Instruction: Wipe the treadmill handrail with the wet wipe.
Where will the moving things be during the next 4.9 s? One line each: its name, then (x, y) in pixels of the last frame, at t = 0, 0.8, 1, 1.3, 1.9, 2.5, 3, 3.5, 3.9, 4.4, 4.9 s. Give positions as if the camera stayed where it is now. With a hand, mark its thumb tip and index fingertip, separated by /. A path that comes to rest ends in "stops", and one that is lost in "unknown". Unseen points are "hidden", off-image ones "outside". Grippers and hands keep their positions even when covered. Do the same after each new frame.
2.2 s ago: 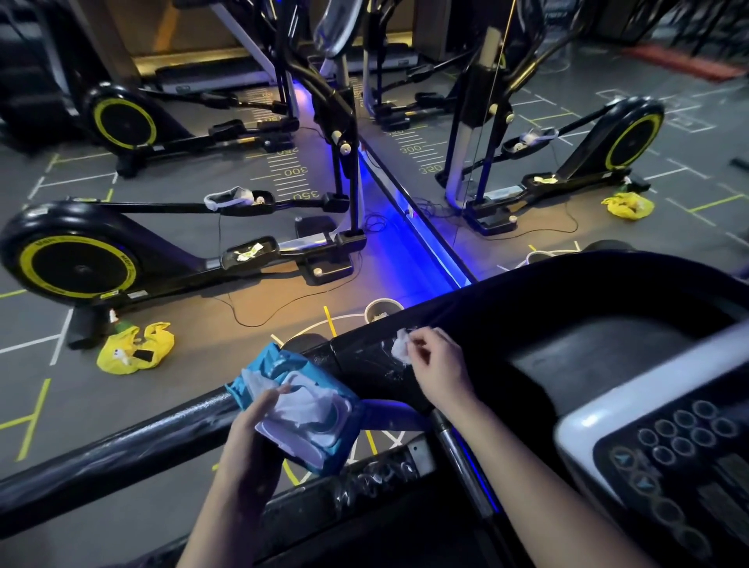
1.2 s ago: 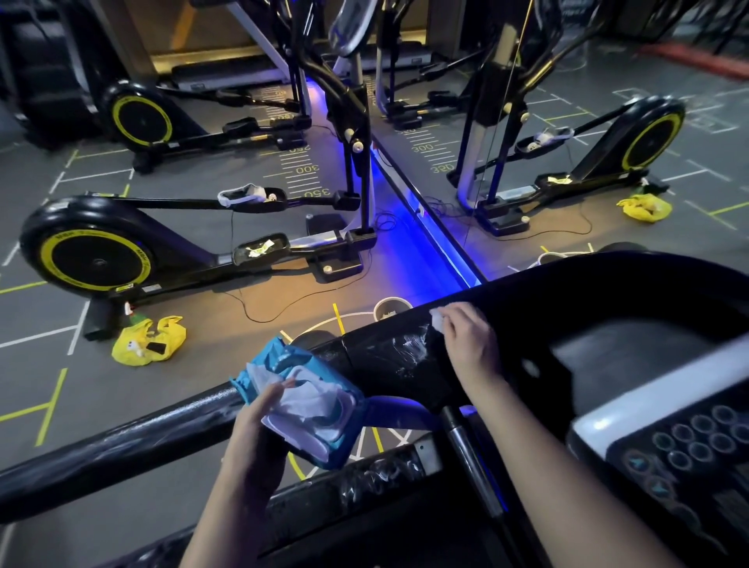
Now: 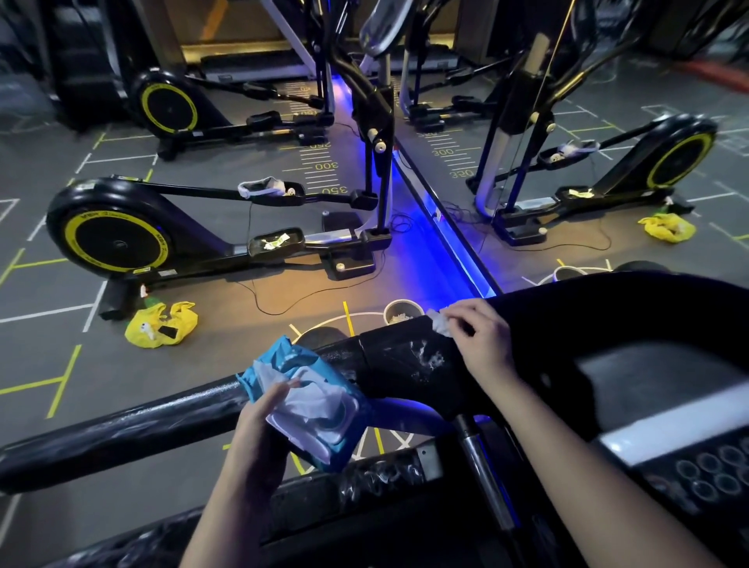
white wet wipe: (440, 322) (453, 311) (442, 316) (479, 284) (436, 323) (464, 299) (430, 335) (457, 321) (411, 369) (449, 367) (396, 389)
left hand: (296, 385)/(310, 385) (293, 392)/(300, 392) (292, 392)/(299, 393) (287, 390)/(295, 390) (297, 389)/(310, 387) (299, 390)/(315, 395) (296, 382)/(300, 384) (296, 387)/(301, 386) (292, 396)/(300, 391) (295, 405)/(311, 396) (286, 399)/(299, 395)
right hand: (457, 321)/(448, 313) (471, 318)/(464, 309) (451, 339)/(451, 325) (485, 295)/(484, 292) (444, 343)/(443, 321) (477, 303)/(470, 289) (444, 350)/(433, 343) (471, 325)/(459, 310) (427, 381)/(412, 373) (453, 382)/(440, 351) (421, 408)/(397, 388)

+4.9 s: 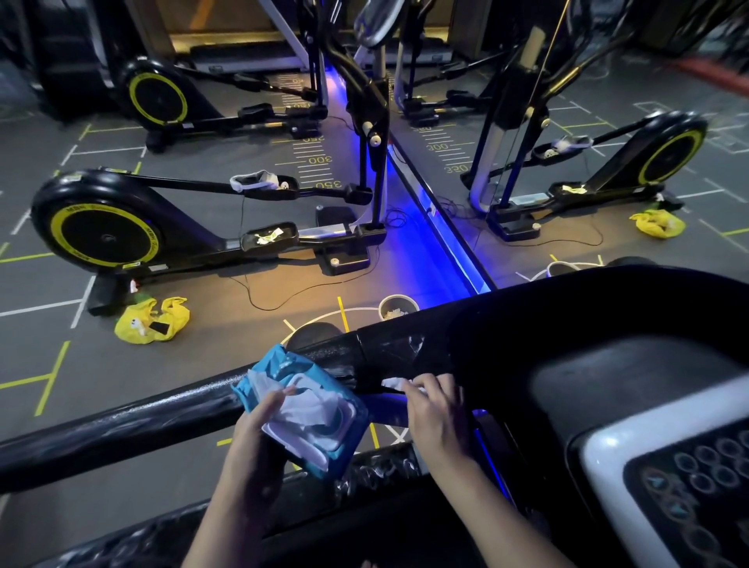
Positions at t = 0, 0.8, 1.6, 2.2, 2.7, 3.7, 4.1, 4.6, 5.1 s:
white wet wipe: (394, 384) (428, 368) (437, 385) (403, 368) (426, 369) (396, 356) (424, 325) (399, 344) (369, 388)
blue pack of wet wipes: (304, 411) (304, 412) (296, 413) (291, 411) (300, 407) (297, 406) (289, 405) (284, 407) (279, 411)
left hand: (285, 396)/(297, 391) (286, 393)/(297, 394) (277, 400)/(290, 398) (271, 397)/(284, 398) (279, 391)/(289, 394) (281, 390)/(295, 386) (277, 389)/(289, 382) (280, 392)/(289, 381) (265, 394)/(279, 392)
right hand: (420, 403)/(395, 384) (448, 375)/(437, 361) (447, 402)/(441, 376) (412, 381)/(408, 364) (442, 386)/(430, 369) (404, 371)/(401, 362) (435, 332)/(432, 326) (413, 355)/(410, 350) (385, 389)/(377, 384)

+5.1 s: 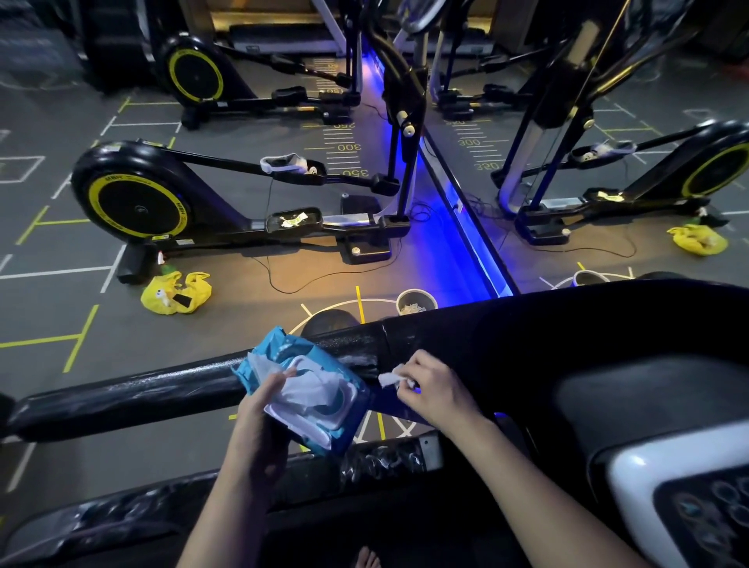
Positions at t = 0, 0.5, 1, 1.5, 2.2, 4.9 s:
white wet wipe: (391, 379) (399, 338) (441, 341) (410, 403) (443, 359) (364, 372)
blue pack of wet wipes: (304, 392) (302, 394) (299, 395) (299, 399) (315, 395) (199, 433)
left hand: (292, 375)/(305, 374) (298, 380)/(309, 374) (284, 381)/(301, 373) (286, 384)/(298, 374) (305, 379)/(315, 371) (168, 413)/(189, 410)
right hand: (407, 382)/(400, 376) (416, 351)/(403, 342) (452, 349)/(445, 340) (411, 406)/(416, 408) (457, 371)/(445, 365) (381, 379)/(374, 372)

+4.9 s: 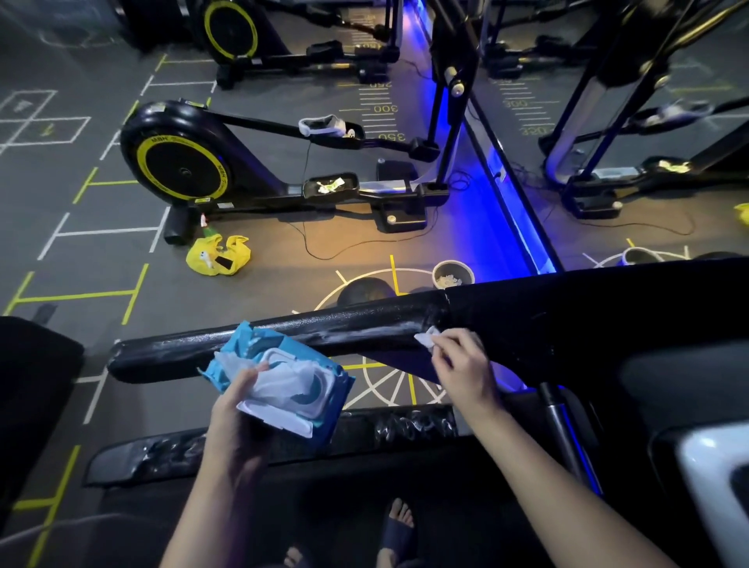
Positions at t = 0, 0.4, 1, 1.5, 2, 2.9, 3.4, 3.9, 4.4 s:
white wet wipe: (427, 338) (401, 345) (401, 319) (425, 309) (430, 321) (352, 338) (375, 318) (388, 316) (367, 325)
blue pack of wet wipes: (283, 384) (261, 370) (233, 390) (231, 391) (234, 391) (234, 394) (220, 398) (201, 400) (195, 400)
left hand: (256, 364)/(273, 363) (242, 351)/(265, 349) (225, 372)/(241, 371) (224, 375)/(237, 370) (216, 368)/(231, 369) (220, 378)/(236, 373) (202, 382)/(219, 382) (173, 385)/(203, 379) (167, 393)/(199, 382)
right hand: (445, 346)/(438, 339) (415, 353)/(408, 350) (411, 333)/(410, 330) (436, 321)/(435, 317) (437, 336)/(435, 328) (358, 351)/(357, 348) (380, 331)/(380, 326) (395, 327)/(394, 324) (372, 334)/(371, 334)

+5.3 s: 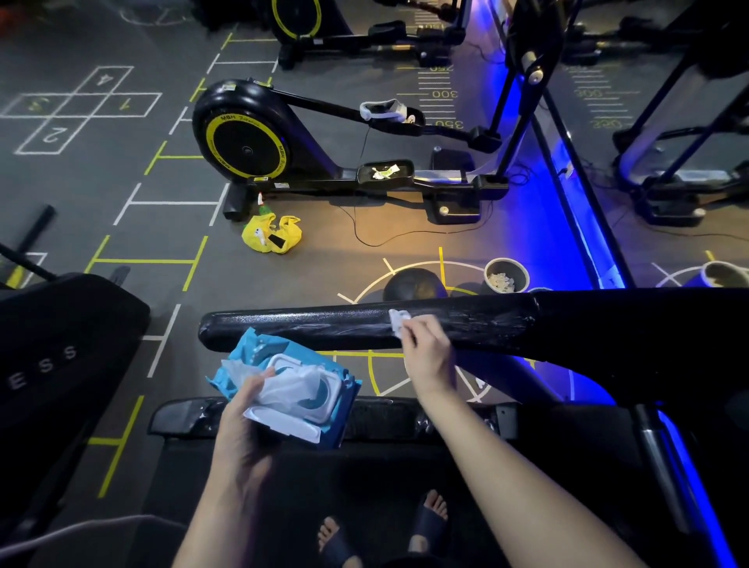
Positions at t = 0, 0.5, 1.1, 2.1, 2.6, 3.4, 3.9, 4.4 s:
white wet wipe: (399, 322) (424, 311) (415, 318) (289, 336) (286, 324) (255, 333) (237, 330) (194, 328)
blue pack of wet wipes: (289, 388) (254, 389) (197, 395) (171, 414) (168, 423) (153, 429) (120, 441) (115, 439)
left hand: (272, 370)/(288, 370) (238, 373)/(252, 371) (188, 377)/(193, 381) (158, 397)/(168, 396) (156, 408)/(166, 406) (137, 414)/(149, 412) (108, 427)/(125, 424) (93, 429)/(122, 420)
right hand: (405, 331)/(405, 328) (430, 322)/(428, 321) (420, 327)/(417, 331) (293, 342)/(292, 341) (287, 330)/(288, 337) (256, 338)/(257, 337) (240, 336)/(240, 334) (204, 333)/(208, 330)

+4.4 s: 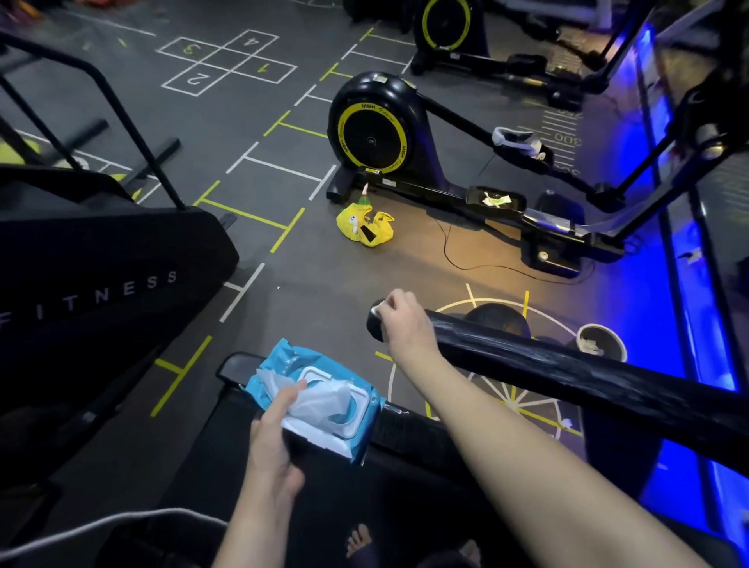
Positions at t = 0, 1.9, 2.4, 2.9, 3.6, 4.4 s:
white wet wipe: (377, 310) outside outside (722, 434) (705, 427) (744, 421)
blue pack of wet wipes: (316, 401) (572, 412) (590, 427) (611, 445) (599, 438) (676, 470)
left hand: (311, 387)/(313, 381) (573, 383)/(560, 386) unknown
right hand: (385, 319)/(388, 316) outside outside (723, 446)/(728, 440) (704, 443)/(710, 434) (744, 436)/(748, 428)

